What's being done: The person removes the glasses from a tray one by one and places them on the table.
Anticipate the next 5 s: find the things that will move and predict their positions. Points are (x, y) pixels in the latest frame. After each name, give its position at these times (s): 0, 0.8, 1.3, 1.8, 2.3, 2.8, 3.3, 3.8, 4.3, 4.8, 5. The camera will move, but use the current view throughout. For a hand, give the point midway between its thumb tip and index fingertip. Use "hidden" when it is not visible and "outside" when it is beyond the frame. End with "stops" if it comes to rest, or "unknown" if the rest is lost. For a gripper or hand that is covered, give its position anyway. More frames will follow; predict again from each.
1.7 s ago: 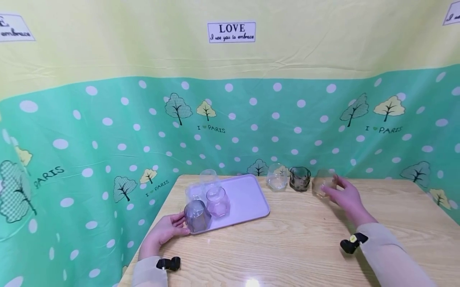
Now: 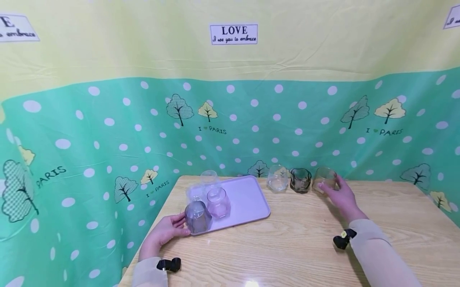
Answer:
right hand: (328, 179) (336, 180) (337, 182) (335, 182) (320, 186) (289, 188) (260, 193) (233, 200) (220, 203) (216, 204) (215, 205)

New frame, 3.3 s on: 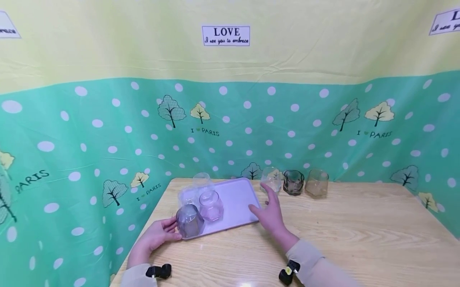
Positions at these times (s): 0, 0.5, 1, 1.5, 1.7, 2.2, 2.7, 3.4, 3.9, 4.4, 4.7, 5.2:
pink faceted glass: (211, 206) (211, 206) (211, 206) (211, 206) (210, 206) (210, 205) (210, 206) (211, 206) (217, 205) (230, 203) (243, 201) (265, 204)
right hand: (253, 195) (226, 203) (213, 206) (209, 207) (208, 208) (207, 208) (206, 208) (207, 209) (212, 206) (226, 203) (239, 201) (261, 204)

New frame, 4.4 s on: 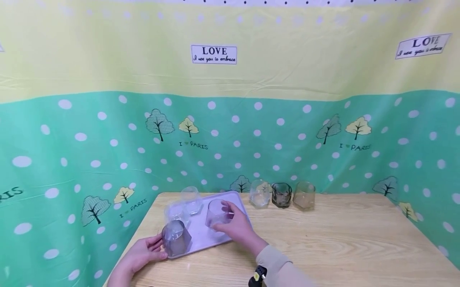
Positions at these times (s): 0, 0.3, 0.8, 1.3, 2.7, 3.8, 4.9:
pink faceted glass: (218, 216) (232, 214) (254, 216) (276, 217) (329, 207) (329, 197) (328, 195)
right hand: (214, 216) (228, 213) (250, 216) (272, 218) (333, 204) (331, 194) (330, 194)

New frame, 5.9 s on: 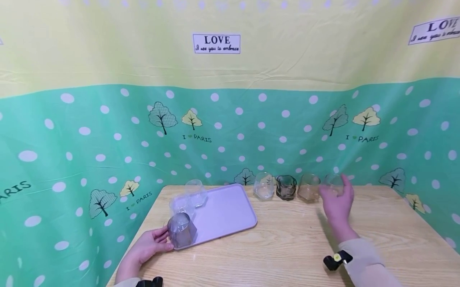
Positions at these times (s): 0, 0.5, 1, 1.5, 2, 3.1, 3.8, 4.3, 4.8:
right hand: (331, 180) (290, 190) (253, 204) (217, 218) (191, 232) (176, 230) (177, 230) (178, 229) (182, 224)

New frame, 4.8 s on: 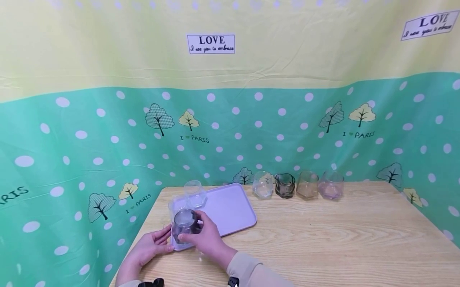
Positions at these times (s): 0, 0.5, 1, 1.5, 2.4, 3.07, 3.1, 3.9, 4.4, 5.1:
smoky grey faceted glass: (187, 226) (194, 225) (209, 222) (229, 218) (252, 205) (265, 202) stops
right hand: (181, 225) (192, 224) (209, 221) (229, 216) (252, 203) (264, 200) stops

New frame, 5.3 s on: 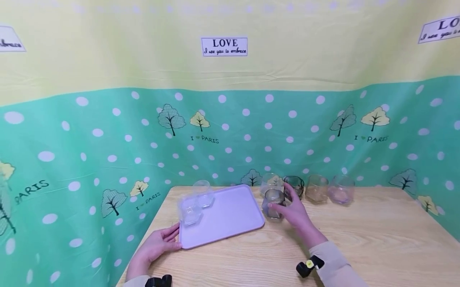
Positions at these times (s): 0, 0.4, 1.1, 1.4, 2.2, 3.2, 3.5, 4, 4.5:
right hand: (276, 195) (276, 189) (252, 190) (228, 203) (199, 214) (191, 217) (191, 215) (189, 210) (188, 211)

